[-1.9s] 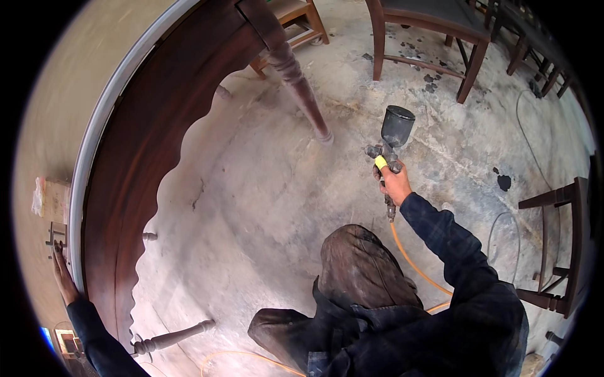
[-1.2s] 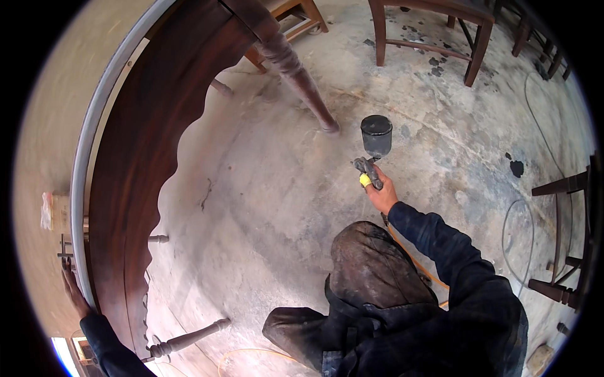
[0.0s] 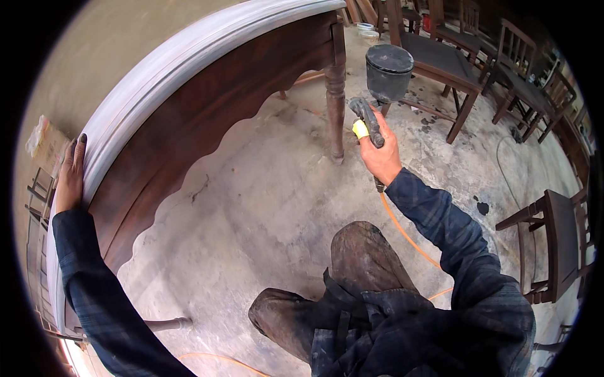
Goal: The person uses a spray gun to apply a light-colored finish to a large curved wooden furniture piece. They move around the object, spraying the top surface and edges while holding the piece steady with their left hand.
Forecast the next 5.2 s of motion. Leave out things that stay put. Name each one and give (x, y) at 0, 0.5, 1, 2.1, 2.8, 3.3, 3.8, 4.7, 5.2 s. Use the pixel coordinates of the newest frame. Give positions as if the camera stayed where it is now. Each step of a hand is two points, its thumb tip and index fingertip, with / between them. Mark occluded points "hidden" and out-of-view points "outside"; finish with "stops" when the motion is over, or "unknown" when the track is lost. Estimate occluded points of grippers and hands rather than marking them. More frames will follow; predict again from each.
spray gun with black paint cup: (377, 106) (365, 100) (355, 149) (384, 132) (399, 136) (425, 89) (429, 77) (414, 104) (396, 144)
orange air hose: (406, 237) (401, 229) (397, 252) (412, 249) (424, 236) (451, 186) (460, 169) (446, 178) (423, 204)
left hand: (80, 145)/(76, 137) (80, 146)/(77, 136) (69, 147)/(70, 138) (73, 159)/(73, 146) (57, 173)/(59, 156) (79, 114)/(75, 116) (71, 123)/(67, 124) (67, 120)/(65, 123) (59, 121)/(60, 125)
right hand: (362, 131)/(364, 104) (351, 125)/(353, 98) (349, 168)/(349, 145) (373, 153)/(372, 134) (388, 152)/(386, 137) (419, 102)/(412, 97) (427, 88)/(416, 84) (413, 116)/(406, 115) (394, 155)/(391, 155)

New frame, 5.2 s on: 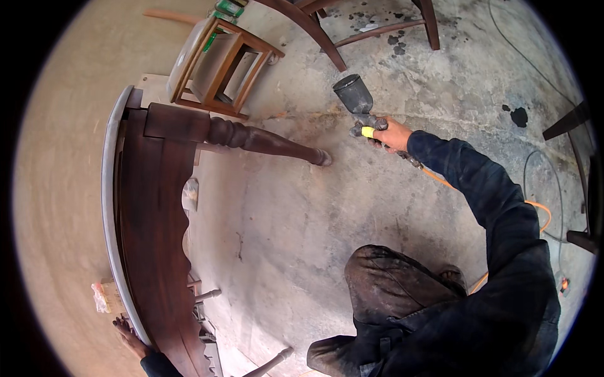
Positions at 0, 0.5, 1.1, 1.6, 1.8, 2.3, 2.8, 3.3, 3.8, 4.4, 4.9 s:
spray gun with black paint cup: (364, 118) (375, 145) (364, 168) (373, 163) (372, 146) (342, 69) (360, 135) (291, 76) (296, 104) (310, 129) (235, 217)
orange air hose: (438, 178) (434, 211) (421, 247) (430, 242) (448, 220) (471, 211) (456, 223) (457, 270) (450, 268) (448, 260) (355, 333)
left hand: (113, 324)/(115, 317) (113, 322)/(114, 314) (112, 322)/(113, 315) (116, 319)/(118, 314) (117, 323)/(116, 316) (120, 317)/(120, 311) (122, 319)/(124, 311) (122, 312)/(124, 307) (122, 312)/(123, 307) (123, 314)/(124, 310) (121, 306)/(122, 300)
right hand: (370, 135)/(367, 137) (376, 162)/(370, 157) (362, 188)/(360, 173) (372, 182)/(367, 168) (376, 166)/(368, 160) (355, 104)/(343, 104) (369, 162)/(356, 148) (305, 139)/(269, 100) (303, 155)/(276, 116) (319, 176)/(297, 143) (248, 246)/(225, 219)

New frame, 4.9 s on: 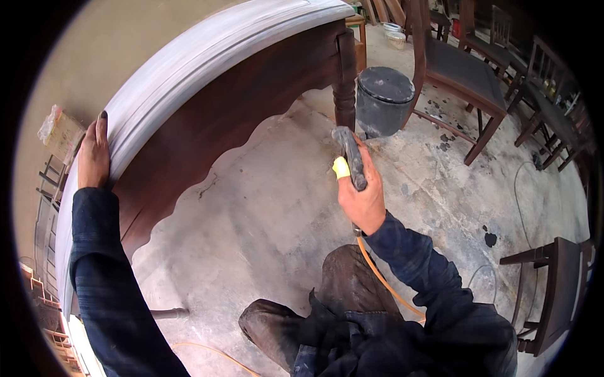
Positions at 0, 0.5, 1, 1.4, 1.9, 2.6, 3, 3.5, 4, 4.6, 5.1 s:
spray gun with black paint cup: (361, 140) (361, 133) (348, 127) (351, 129) (352, 126) (417, 148) (424, 133) (429, 146) (347, 202) (326, 231) (426, 226)
orange air hose: (385, 283) (361, 294) (359, 284) (361, 285) (362, 283) (397, 296) (419, 279) (430, 274) (385, 325) (375, 354) (544, 315)
white cigarette: hidden hidden hidden hidden hidden hidden (93, 127) hidden hidden (66, 198) (81, 211)
left hand: (102, 117)/(100, 118) (123, 95)/(118, 103) (116, 92)/(119, 79) (116, 111)/(116, 89) (116, 117)/(114, 89) (118, 102)/(113, 107) (112, 111)/(106, 114) (109, 112)/(106, 115) (86, 126)/(93, 124) (83, 211)/(74, 190) (97, 227)/(86, 205)
right hand: (342, 167)/(350, 135) (339, 155)/(348, 127) (330, 146)/(335, 119) (333, 149)/(342, 121) (334, 148)/(343, 119) (389, 174)/(395, 141) (402, 161)/(406, 130) (407, 170)/(410, 141) (336, 239)/(329, 204) (312, 278)/(302, 255) (397, 309)/(395, 226)

